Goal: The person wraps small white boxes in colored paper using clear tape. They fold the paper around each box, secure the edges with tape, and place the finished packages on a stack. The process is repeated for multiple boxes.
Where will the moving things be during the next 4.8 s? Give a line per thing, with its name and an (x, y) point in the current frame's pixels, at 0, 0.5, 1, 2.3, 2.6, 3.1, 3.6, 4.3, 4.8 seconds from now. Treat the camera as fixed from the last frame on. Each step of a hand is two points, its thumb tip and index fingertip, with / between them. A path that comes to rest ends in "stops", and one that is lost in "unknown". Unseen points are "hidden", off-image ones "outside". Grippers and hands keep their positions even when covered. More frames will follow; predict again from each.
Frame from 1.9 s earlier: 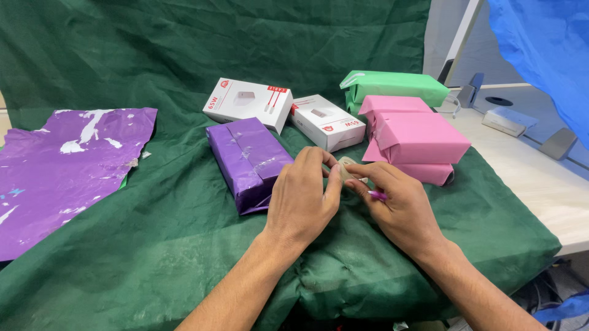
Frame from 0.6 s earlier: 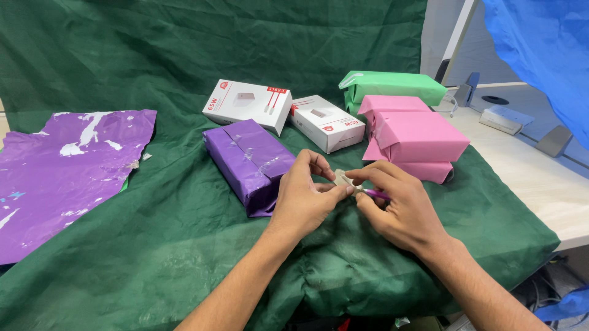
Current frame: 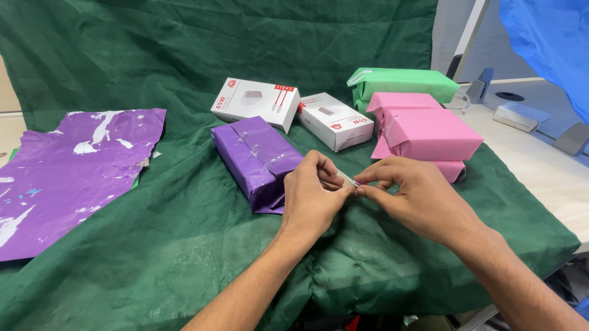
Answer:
clear tape roll: (346, 180) (344, 179) (347, 184) (348, 180) (349, 177) (357, 190) (345, 200) stops
magenta pen-shaped cutter: (361, 187) hidden hidden (371, 184) (372, 181) (377, 190) (372, 200) (324, 198) (327, 177)
left hand: (354, 186)/(332, 175) (354, 193)/(341, 186) (350, 197)/(343, 194) (340, 169)/(328, 171) (335, 166)/(325, 171) (331, 157)/(324, 164) (307, 169)/(303, 175) (272, 190)/(264, 166) (269, 179)/(267, 174)
right hand: (362, 192)/(358, 181) (357, 197)/(355, 183) (357, 201)/(346, 196) (350, 191)/(363, 179) (350, 189)/(358, 170) (353, 204)/(361, 181) (324, 174)/(323, 185) (305, 218)/(289, 180) (291, 188)/(289, 160)

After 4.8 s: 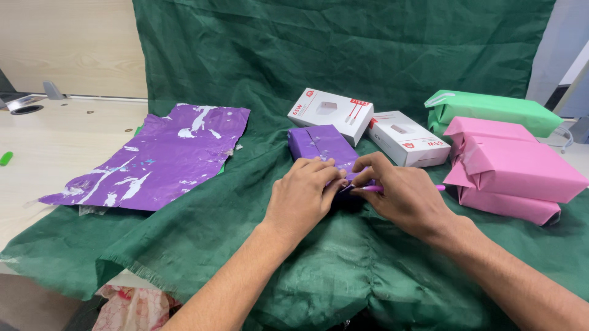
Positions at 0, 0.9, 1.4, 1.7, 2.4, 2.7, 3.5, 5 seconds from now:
magenta pen-shaped cutter: (398, 188) (402, 187) (400, 184) (397, 185) (380, 179) (394, 175) (383, 179) (373, 167)
left hand: (340, 181)/(338, 176) (336, 186)/(339, 167) (328, 211)/(340, 171) (322, 199)/(338, 171) (337, 197)/(333, 172) (343, 186)/(338, 176) (339, 178)/(335, 175) (347, 189)/(336, 178)
right hand: (358, 194)/(361, 167) (353, 183)/(366, 155) (355, 181)/(365, 150) (351, 182)/(361, 153) (351, 182)/(364, 154) (362, 197)/(372, 143) (356, 189)/(364, 178) (352, 180)/(362, 173)

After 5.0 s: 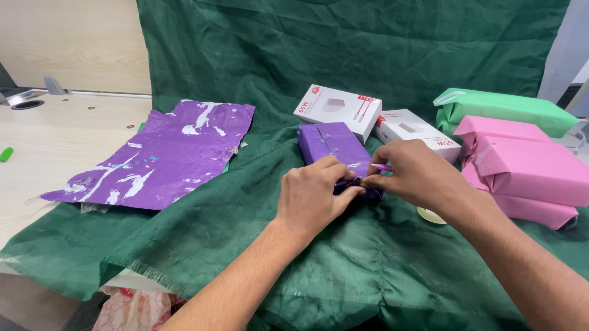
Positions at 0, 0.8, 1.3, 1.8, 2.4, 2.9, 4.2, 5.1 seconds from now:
clear tape roll: (433, 211) (433, 211) (433, 211) (435, 210) (436, 207) (447, 199) (443, 199) (436, 194)
magenta pen-shaped cutter: (387, 168) (422, 182) (419, 187) (424, 186) (494, 231) (495, 234) (469, 225) (463, 222)
left hand: (361, 191)/(349, 179) (358, 190)/(349, 178) (351, 187)/(353, 165) (356, 190)/(354, 167) (413, 216)/(403, 205) (428, 196)/(425, 189) (426, 195)/(424, 194) (426, 202)/(415, 199)
right hand: (365, 181)/(375, 174) (362, 176)/(367, 172) (365, 168)/(364, 172) (370, 184)/(374, 172) (441, 227)/(430, 198) (443, 216)/(442, 186) (436, 220)/(436, 197) (444, 219)/(433, 196)

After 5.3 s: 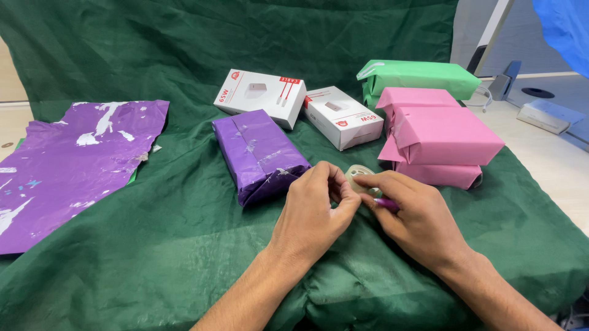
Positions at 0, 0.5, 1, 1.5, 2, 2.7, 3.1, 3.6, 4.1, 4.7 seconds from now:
clear tape roll: (361, 179) (363, 177) (360, 178) (360, 180) (356, 180) (351, 183) (349, 184) (345, 181) (349, 182) (335, 184)
magenta pen-shaped cutter: (388, 203) (389, 200) (393, 199) (391, 198) (387, 200) (384, 200) (363, 194) (358, 194) (363, 183) (352, 191)
left hand: (354, 191)/(341, 188) (344, 181)/(344, 180) (347, 184)/(335, 179) (354, 181)/(348, 171) (346, 178)/(337, 181) (358, 193)/(339, 187) (353, 192)/(332, 178) (344, 189)/(327, 177) (345, 187)/(322, 178) (345, 192)/(331, 191)
right hand: (369, 201)/(361, 179) (361, 204)/(359, 182) (362, 198)/(361, 176) (361, 199)/(361, 174) (363, 200)/(354, 170) (360, 204)/(351, 185) (369, 196)/(352, 182) (363, 199)/(349, 180) (369, 188)/(354, 182) (352, 198)/(354, 191)

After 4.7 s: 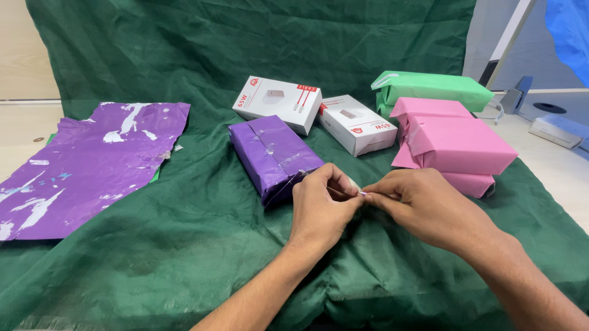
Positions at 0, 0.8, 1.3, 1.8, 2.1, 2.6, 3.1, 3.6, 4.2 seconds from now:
clear tape roll: (352, 185) (352, 184) (356, 183) (353, 183) (353, 183) (354, 176) (362, 182) (364, 190) (361, 206)
magenta pen-shaped cutter: (366, 194) (384, 209) (395, 218) (368, 194) (365, 190) (383, 191) (383, 195) (411, 221) (385, 209)
left hand: (360, 194)/(347, 193) (359, 193)/(348, 194) (358, 194)/(349, 196) (363, 192)/(354, 191) (363, 193)/(354, 195) (362, 183)/(347, 181) (348, 174)/(340, 180) (336, 172)/(332, 180) (324, 179)/(325, 187)
right hand: (366, 200)/(368, 194) (363, 193)/(363, 203) (364, 192)/(362, 210) (369, 199)/(364, 190) (371, 192)/(361, 187) (364, 197)/(366, 190) (367, 196)/(374, 189) (368, 208)/(375, 199) (343, 184)/(342, 190)

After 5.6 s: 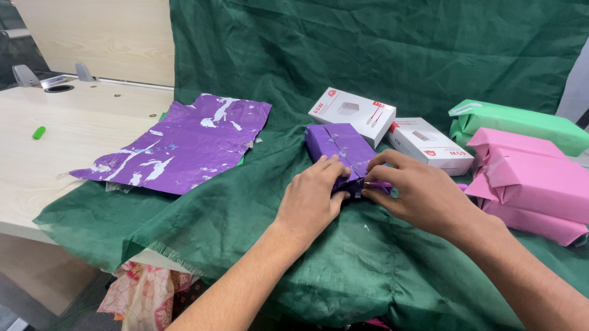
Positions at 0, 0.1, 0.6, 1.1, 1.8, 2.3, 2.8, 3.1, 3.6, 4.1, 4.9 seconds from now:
purple wrapped box: (342, 157) (341, 157) (341, 158) (346, 159) (345, 158) (343, 156) (347, 157) (348, 160) (355, 146) (417, 131) (488, 106)
magenta pen-shaped cutter: (412, 186) (410, 184) (408, 179) (382, 158) (383, 172) (409, 178) (419, 180) (422, 173) (429, 158) (503, 137) (551, 125)
left hand: (344, 194)/(343, 173) (345, 192)/(342, 175) (346, 191)/(341, 176) (347, 194)/(345, 174) (348, 194)/(345, 173) (347, 194)/(346, 172) (350, 194)/(344, 169) (351, 177)/(336, 169) (321, 129)/(326, 153) (377, 119)/(364, 133) (455, 95)/(432, 99)
right hand: (367, 196)/(371, 184) (364, 195)/(365, 180) (363, 192)/(364, 176) (358, 181)/(365, 164) (362, 181)/(358, 172) (360, 192)/(358, 173) (369, 178)/(378, 162) (372, 169)/(382, 183) (402, 172)/(415, 145) (471, 158)/(473, 116) (518, 133)/(553, 86)

